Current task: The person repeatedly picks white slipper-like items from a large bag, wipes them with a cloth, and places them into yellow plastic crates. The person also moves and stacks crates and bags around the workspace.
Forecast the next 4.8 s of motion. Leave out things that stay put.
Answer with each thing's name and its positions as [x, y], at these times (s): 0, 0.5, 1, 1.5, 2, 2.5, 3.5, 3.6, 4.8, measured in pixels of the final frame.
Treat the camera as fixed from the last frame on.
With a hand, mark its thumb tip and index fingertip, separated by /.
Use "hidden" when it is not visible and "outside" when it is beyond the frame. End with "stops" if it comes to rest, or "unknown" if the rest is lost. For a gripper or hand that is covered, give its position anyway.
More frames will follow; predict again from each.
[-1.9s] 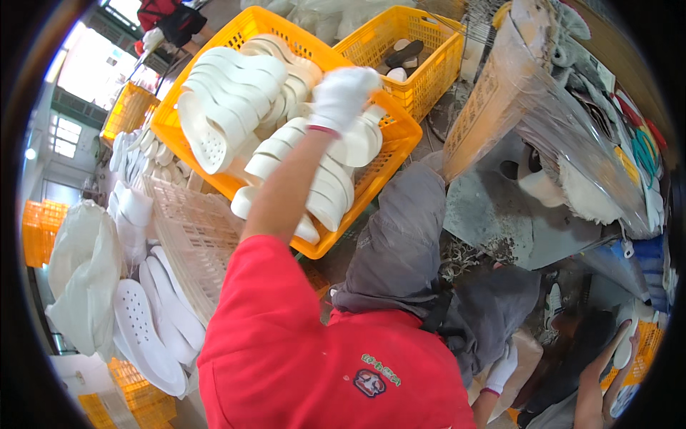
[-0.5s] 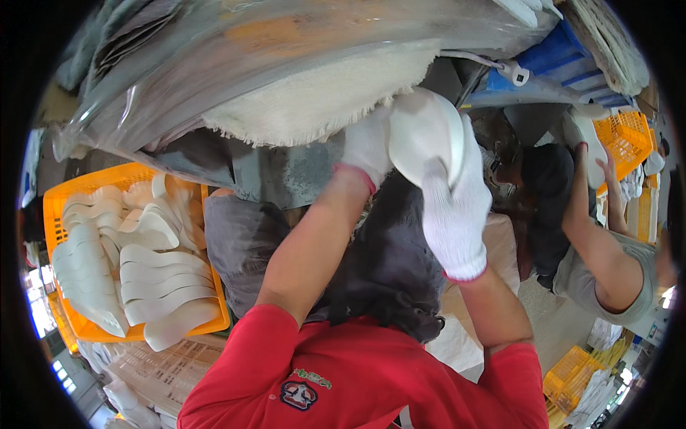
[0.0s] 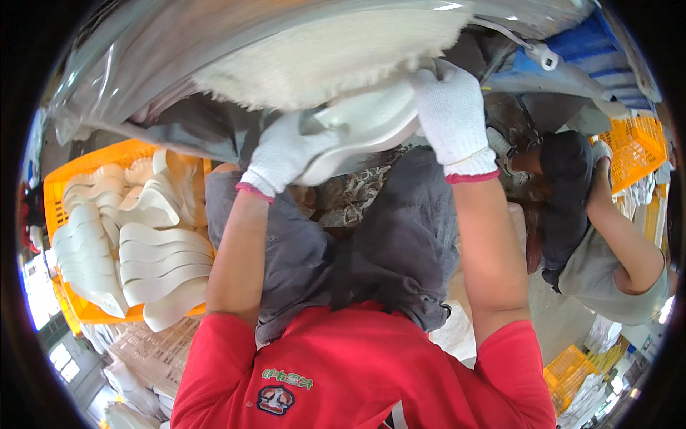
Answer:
white perforated shoe sole: [359, 123] [448, 117] [364, 161] [355, 158] [375, 179] [363, 132] [375, 155] [382, 162] hidden
white perforated shoe sole: [164, 238] [164, 238] [164, 238] [164, 238] [164, 238] [164, 238] [164, 238] [164, 238] [139, 251]
left hand: [340, 137]/[314, 114] [408, 83]/[408, 84] [375, 132]/[366, 113] [311, 96]/[368, 99] [334, 96]/[377, 100] [312, 88]/[359, 85] [342, 110]/[362, 114] [344, 117]/[361, 127] [145, 240]/[145, 246]
right hand: [419, 74]/[416, 79] [426, 147]/[484, 107] [398, 85]/[412, 68] [363, 206]/[358, 175] [330, 189]/[329, 140] [348, 177]/[366, 141] [395, 191]/[389, 173] [404, 194]/[399, 175] [331, 268]/[318, 242]

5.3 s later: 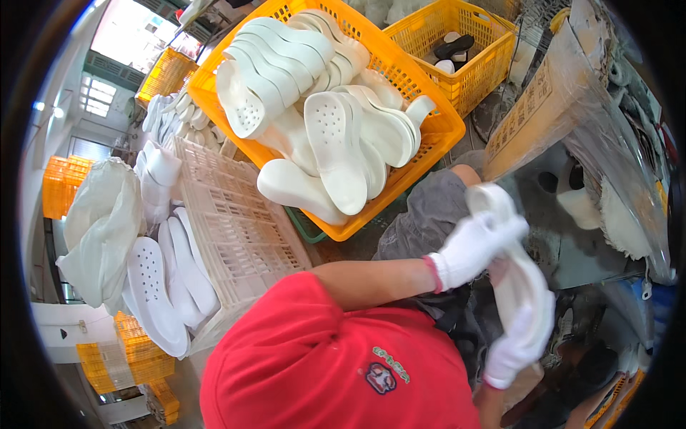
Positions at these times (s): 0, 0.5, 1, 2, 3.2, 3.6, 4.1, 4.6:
white perforated shoe sole: [512, 268] [571, 304] [540, 272] [572, 277] [545, 251] [551, 233] [542, 256] [546, 289]
left hand: [515, 233]/[504, 236] [576, 259]/[579, 255] [566, 248]/[562, 246] [580, 251]/[577, 256] [555, 192]/[572, 220] [561, 222]/[551, 203] [555, 193]/[563, 208] [536, 212]/[532, 213]
right hand: [518, 308]/[539, 287] [573, 321]/[592, 316] [586, 250]/[590, 245] [564, 297]/[576, 275] [525, 257]/[548, 238] [541, 241]/[556, 240] [528, 278]/[540, 268] [540, 331]/[542, 322]

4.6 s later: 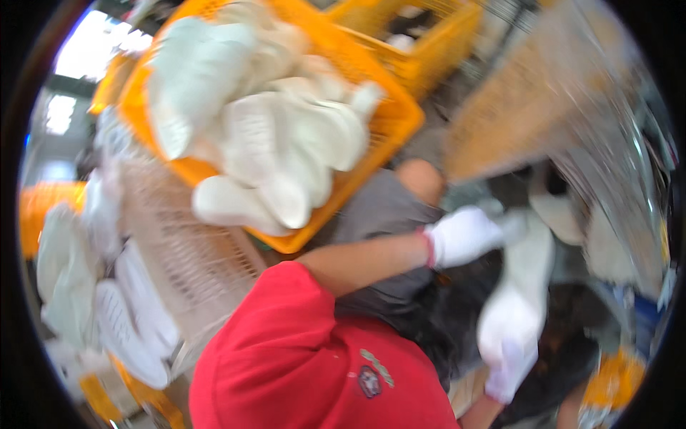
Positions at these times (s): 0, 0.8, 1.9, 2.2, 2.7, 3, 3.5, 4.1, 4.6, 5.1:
white perforated shoe sole: [266, 161] [246, 119] [504, 291] [554, 264] [540, 279] [552, 238] [546, 272] [514, 247] [501, 263] [517, 239]
left hand: [503, 216]/[498, 214] [237, 68]/[241, 52] [513, 282]/[511, 278] [552, 247]/[552, 231] [553, 244]/[553, 243] [525, 196]/[530, 199] [548, 241]/[548, 244] [530, 205]/[535, 212] [541, 202]/[543, 210] [532, 196]/[538, 206]
right hand: [511, 329]/[513, 318] [430, 310]/[454, 276] [491, 360]/[506, 335] [568, 291]/[587, 276] [545, 285]/[569, 273] [556, 268]/[580, 264] [526, 305]/[543, 283] [515, 265]/[533, 254] [499, 262]/[522, 230] [498, 261]/[523, 252]

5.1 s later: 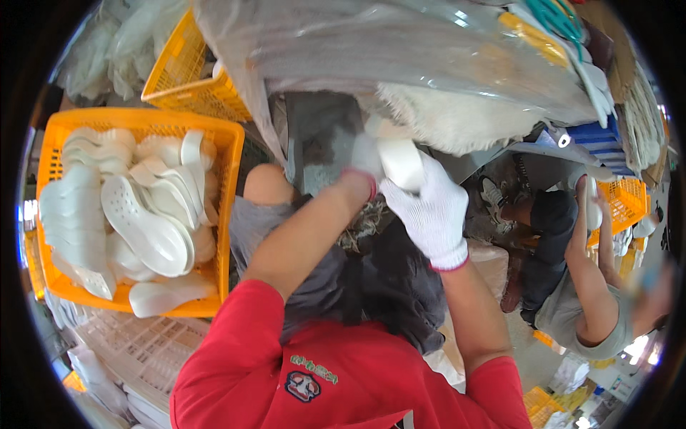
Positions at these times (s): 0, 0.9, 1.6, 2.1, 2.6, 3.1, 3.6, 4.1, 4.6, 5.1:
white perforated shoe sole: [401, 164] [420, 193] [500, 260] hidden hidden hidden hidden hidden hidden hidden
white perforated shoe sole: [145, 225] [145, 225] [145, 225] [150, 248] [452, 215] [388, 166] [466, 145] [435, 199] [399, 174] [404, 176]
left hand: [382, 118]/[402, 121] [403, 137]/[412, 128] [213, 195]/[181, 186] [132, 237]/[130, 219] [435, 183]/[443, 182] [378, 154]/[369, 139] [441, 120]/[436, 121] [438, 152]/[432, 150] [369, 119]/[409, 128] [396, 142]/[404, 139]
right hand: [390, 198]/[409, 173] [430, 234]/[428, 214] [482, 275]/[487, 264] [346, 305]/[347, 253] [470, 281]/[486, 251] [446, 134]/[441, 129] [470, 169]/[501, 143] [446, 154]/[457, 127] [401, 198]/[406, 168] [387, 187]/[396, 165]

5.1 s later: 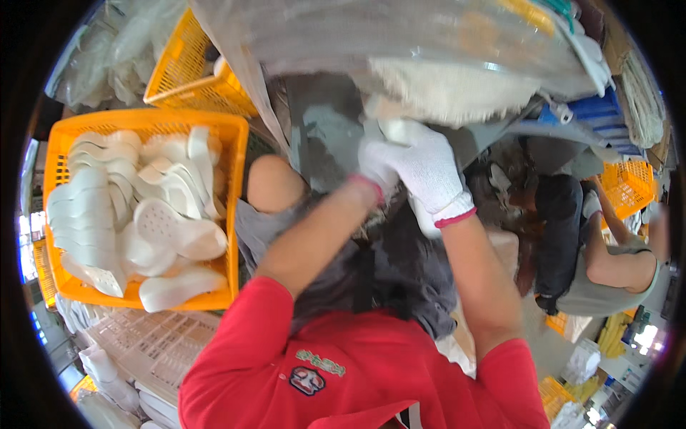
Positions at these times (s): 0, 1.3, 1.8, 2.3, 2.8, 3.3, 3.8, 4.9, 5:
white perforated shoe sole: [407, 161] [407, 146] [409, 166] [512, 241] hidden hidden hidden hidden hidden
white perforated shoe sole: [180, 230] [180, 230] [180, 230] [180, 230] [388, 213] [439, 131] [467, 157] [405, 147] [405, 144]
left hand: [397, 127]/[406, 124] [385, 105]/[403, 103] [360, 97]/[393, 98] [210, 195]/[180, 189] [321, 183]/[318, 171] [427, 112]/[417, 99] [446, 117]/[439, 118] [384, 100]/[406, 106] [383, 97]/[399, 100]
right hand: [390, 171]/[398, 148] [398, 192]/[400, 166] [431, 171]/[414, 157] [511, 262]/[506, 248] [435, 242]/[428, 220] [477, 144]/[474, 124] [465, 164]/[499, 142] [408, 172]/[406, 144] [408, 166]/[409, 140]

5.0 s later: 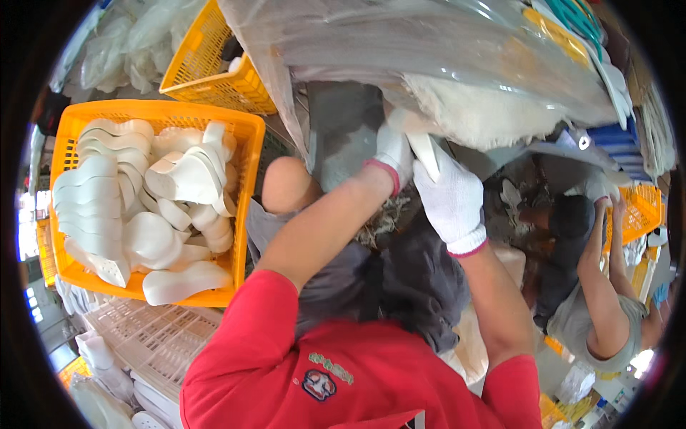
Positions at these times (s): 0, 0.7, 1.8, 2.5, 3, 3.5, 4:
white perforated shoe sole: [423, 156] [422, 177] [433, 207] hidden hidden hidden hidden
white perforated shoe sole: [184, 178] [184, 178] [184, 178] [180, 177] [248, 260] [445, 243] [489, 159]
left hand: [405, 106]/[421, 111] [383, 91]/[422, 95] [384, 130]/[419, 134] [226, 176]/[201, 167] [285, 301]/[275, 276] [259, 165]/[226, 143] [456, 136]/[458, 113]
right hand: [426, 179]/[429, 152] [392, 184]/[397, 155] [437, 238]/[438, 215] [489, 288]/[503, 269] [287, 305]/[299, 209] [500, 273]/[506, 250] [509, 172]/[522, 142]

